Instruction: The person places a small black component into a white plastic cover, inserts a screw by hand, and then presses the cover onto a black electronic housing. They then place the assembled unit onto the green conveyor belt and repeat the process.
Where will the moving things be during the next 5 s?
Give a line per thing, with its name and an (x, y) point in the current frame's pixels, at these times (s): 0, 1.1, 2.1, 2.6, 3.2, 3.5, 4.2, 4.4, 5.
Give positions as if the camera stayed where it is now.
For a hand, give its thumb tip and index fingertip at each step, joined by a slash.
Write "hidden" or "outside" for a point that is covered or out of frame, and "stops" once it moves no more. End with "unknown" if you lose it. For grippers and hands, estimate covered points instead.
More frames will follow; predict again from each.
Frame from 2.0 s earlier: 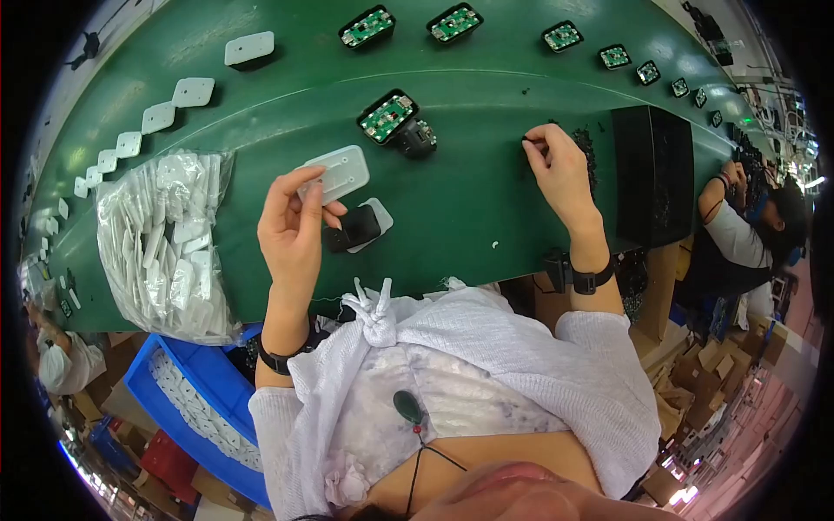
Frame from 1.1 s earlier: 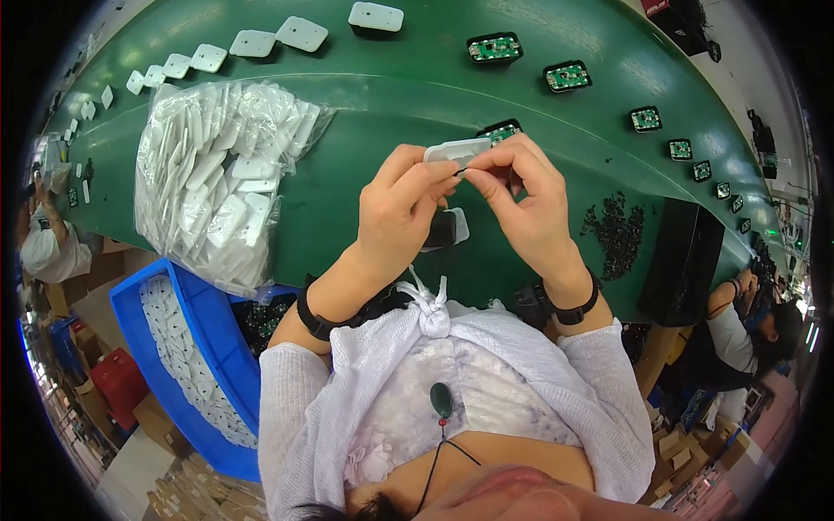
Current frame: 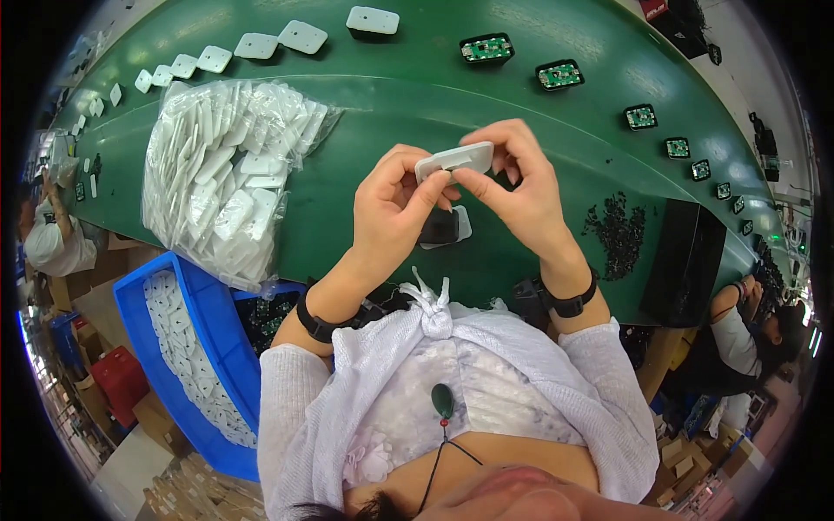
white plastic cover: (455, 160) (390, 133) hidden hidden hidden (421, 110) (443, 45) (439, 40) (433, 34)
black electronic housing: (486, 49) (467, 68) (410, 125) (412, 125) (422, 124) (413, 96) (432, 31) (442, 41) (430, 43)
small black component: (448, 168) (389, 124) hidden hidden hidden hidden hidden hidden hidden
left hand: (441, 175)/(441, 172) (390, 125)/(373, 101) (374, 147)/(395, 110) (374, 151)/(394, 115) (398, 149)/(399, 109) (409, 126)/(405, 113) (276, 152)/(276, 140) (249, 179)/(249, 151) (255, 171)/(255, 151)
right hand: (464, 167)/(481, 138) (469, 73)/(465, 45) (440, 132)/(413, 108) (438, 137)/(412, 119) (442, 125)/(416, 103) (435, 95)/(424, 71) (439, 36)/(436, 15) (430, 32)/(428, 18) (424, 21)/(432, 17)

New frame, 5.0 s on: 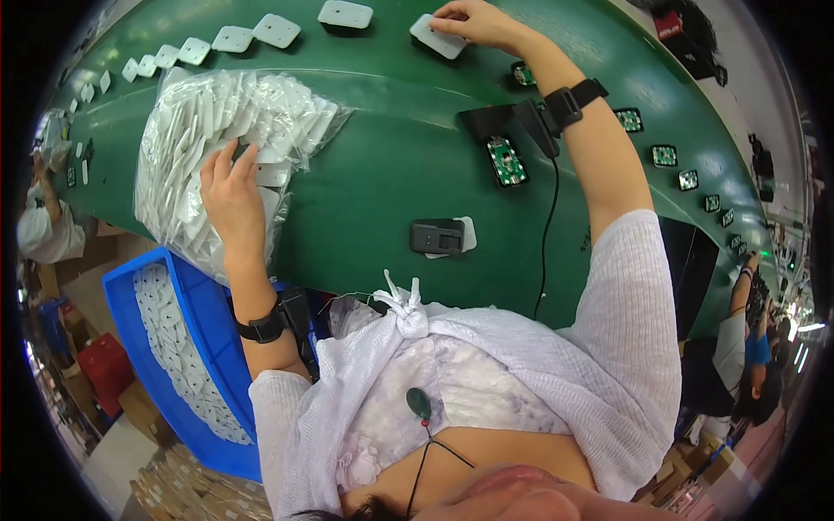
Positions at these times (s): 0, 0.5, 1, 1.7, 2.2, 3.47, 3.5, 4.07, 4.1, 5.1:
white plastic cover: (439, 36) (393, 28) stops
white plastic cover: hidden (265, 145) (384, 159) (475, 169) (451, 160) (449, 179) (447, 179) (383, 151) (384, 150) (413, 146)
black electronic housing: (435, 46) (389, 41) stops
black electronic housing: (524, 74) (524, 74) (524, 74) (524, 74) (524, 74) (524, 74) (524, 74) (491, 62) (489, 60) (551, 151)
small black component: hidden hidden (581, 223) (499, 185) (458, 173) hidden hidden (379, 143) (381, 144) (416, 146)
left hand: (252, 166)/(253, 146) (256, 163)/(256, 149) (371, 171)/(371, 139) (462, 193)/(476, 172) (436, 181)/(455, 164) (433, 187)/(431, 182) (431, 188)/(430, 182) (367, 123)/(371, 123) (371, 121)/(375, 121) (391, 162)/(402, 120)
right hand: (431, 23)/(439, 19) (567, 194)/(567, 182) (581, 230)/(589, 220) (504, 191)/(499, 162) (465, 181)/(471, 175) (448, 188)/(464, 174) (447, 189)/(463, 177) (504, 70)/(486, 43) (504, 68)/(487, 42) (558, 169)/(566, 138)

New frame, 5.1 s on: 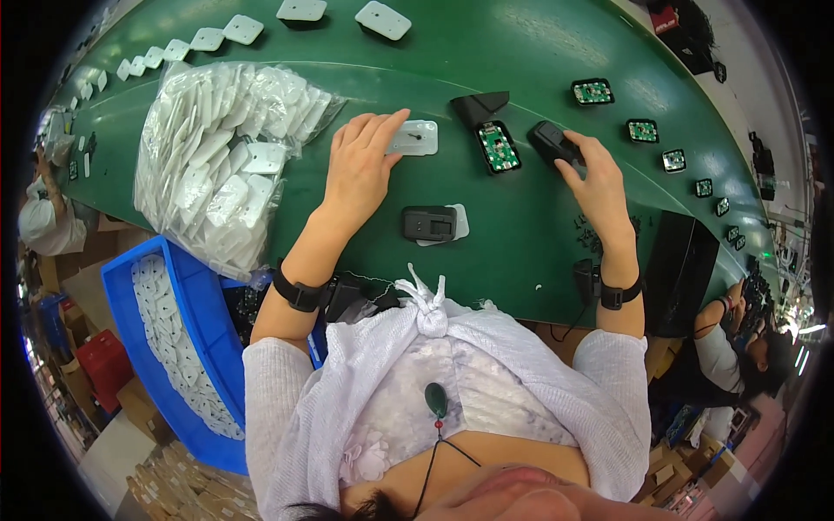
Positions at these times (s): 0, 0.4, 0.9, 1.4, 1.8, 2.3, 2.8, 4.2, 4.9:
white plastic cover: (413, 137) (391, 140) (402, 136) (413, 131) (424, 127) (473, 36) (460, 26) (421, 18) (421, 18)
white plastic cover: hidden hidden hidden hidden hidden hidden hidden (420, 172) (463, 167)
black electronic housing: (553, 143) (415, 132) (413, 139) (414, 125) (419, 100) (473, 23) (456, 35) (416, 31) (416, 31)
small black component: hidden hidden hidden hidden hidden hidden hidden (569, 207) (473, 177)
left hand: (391, 153)/(402, 110) (371, 153)/(386, 107) (371, 163)/(404, 129) (399, 150)/(395, 110) (402, 142)/(412, 124) (248, 159)/(255, 135) (262, 175)/(262, 145) (404, 169)/(410, 145) (454, 180)/(471, 168)
right hand: (560, 162)/(568, 131) (450, 146)/(430, 112) (438, 153)/(414, 124) (428, 122)/(424, 91) (423, 126)/(421, 85) (471, 27)/(465, 9) (452, 20)/(454, 14) (573, 210)/(578, 206) (478, 180)/(481, 174)

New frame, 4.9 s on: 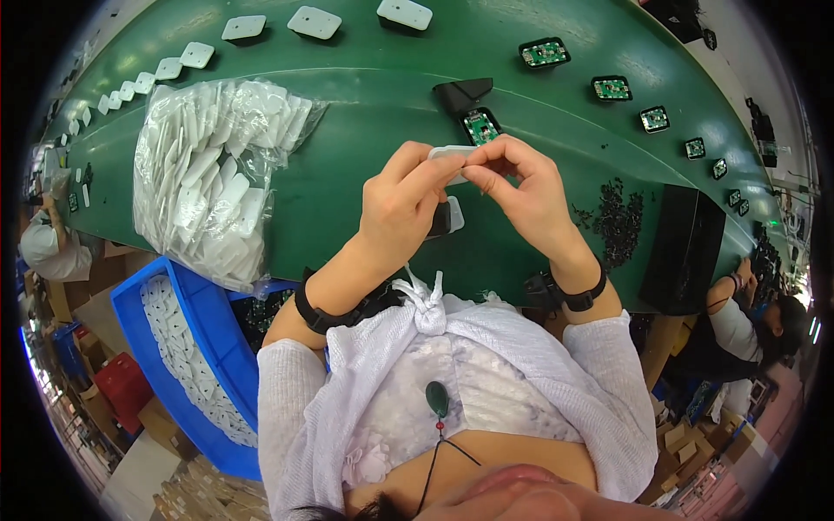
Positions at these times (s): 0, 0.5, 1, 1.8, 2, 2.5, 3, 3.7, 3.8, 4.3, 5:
white plastic cover: (451, 159) (445, 144) (433, 151) (377, 148) (375, 144) (403, 138) (407, 144) (410, 135) (411, 133) (414, 125) (426, 50)
black electronic housing: (463, 94) (463, 94) (463, 94) (463, 94) (464, 94) (545, 130) (475, 118) (410, 143) (410, 143) (413, 98) (416, 31)
small black component: (463, 168) (437, 153) (429, 161) (371, 143) (372, 137) (405, 136) (413, 142) hidden hidden hidden hidden
left hand: (444, 173)/(459, 159) (433, 165)/(437, 152) (422, 165)/(422, 162) (350, 130)/(360, 125) (362, 116)/(369, 114) (389, 165)/(387, 117) (374, 158)/(372, 114) (369, 177)/(397, 142) (377, 177)/(398, 139) (399, 140)/(401, 128) (263, 146)/(257, 135)
right hand: (469, 171)/(471, 164) (450, 159)/(456, 155) (456, 153)/(478, 144) (470, 99)/(446, 76) (467, 100)/(446, 83) (568, 141)/(576, 115) (501, 141)/(493, 107) (438, 157)/(416, 138) (439, 155)/(415, 135) (427, 124)/(423, 84) (434, 47)/(433, 14)

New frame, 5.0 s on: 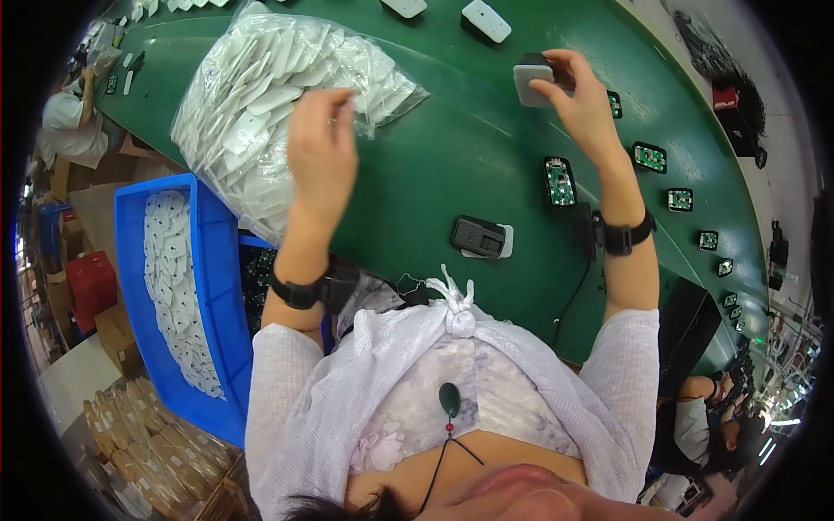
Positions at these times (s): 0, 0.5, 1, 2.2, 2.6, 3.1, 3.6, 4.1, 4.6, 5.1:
white plastic cover: (533, 85) (532, 60) (499, 41) stops
white plastic cover: hidden hidden (306, 79) (518, 202) (515, 180) (518, 168) (510, 178) (508, 162) (461, 143) (474, 137)
black electronic housing: (534, 65) (526, 69) (492, 54) stops
black electronic housing: (612, 104) (612, 104) (612, 104) (612, 104) (612, 104) (612, 104) (612, 104) (612, 104) (565, 69) (527, 130)
small black component: hidden hidden hidden (510, 184) (510, 184) (498, 174) (496, 181) (490, 160) (455, 138) (472, 135)
left hand: (349, 106)/(348, 93) (311, 109)/(305, 92) (293, 94)/(285, 92) (501, 186)/(510, 175) (492, 183)/(499, 156) (494, 183)/(496, 175) (486, 183)/(483, 183) (469, 152)/(482, 134) (453, 118)/(453, 112) (453, 156)/(452, 119)
right hand: (535, 82)/(542, 53) (527, 56)/(527, 47) (615, 142)/(619, 129) (517, 192)/(522, 182) (519, 188)/(530, 187) (508, 177)/(517, 181) (513, 184)/(542, 164) (496, 171)/(515, 164) (557, 69)/(568, 55) (521, 141)/(521, 111)

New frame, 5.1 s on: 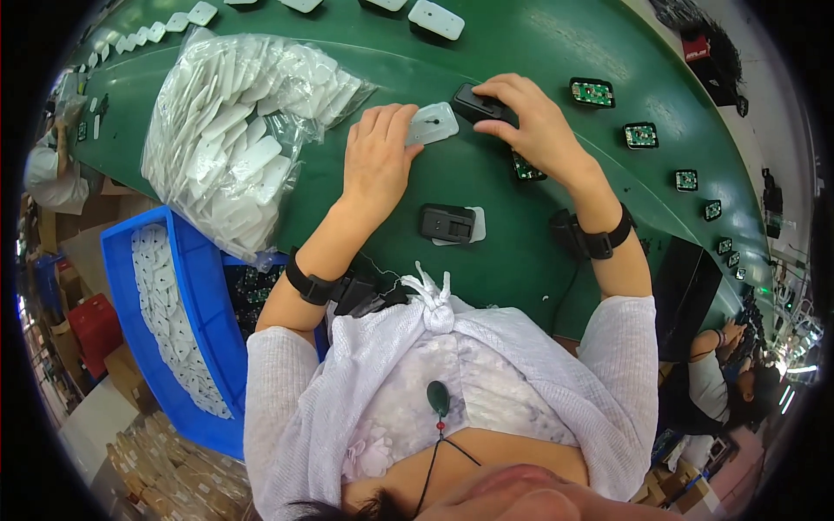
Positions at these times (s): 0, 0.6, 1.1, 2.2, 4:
white plastic cover: (431, 124) hidden hidden (481, 42) (444, 23)
black electronic housing: (482, 107) (424, 131) (431, 130) (484, 41) (436, 37)
left hand: (416, 145)/(409, 108) (386, 145)/(415, 114) (401, 157)/(422, 120) (254, 170)/(251, 148) (310, 132)/(313, 120)
right hand: (483, 120)/(480, 88) (447, 141)/(433, 114) (453, 142)/(436, 116) (478, 35)/(474, 15) (572, 214)/(575, 204)

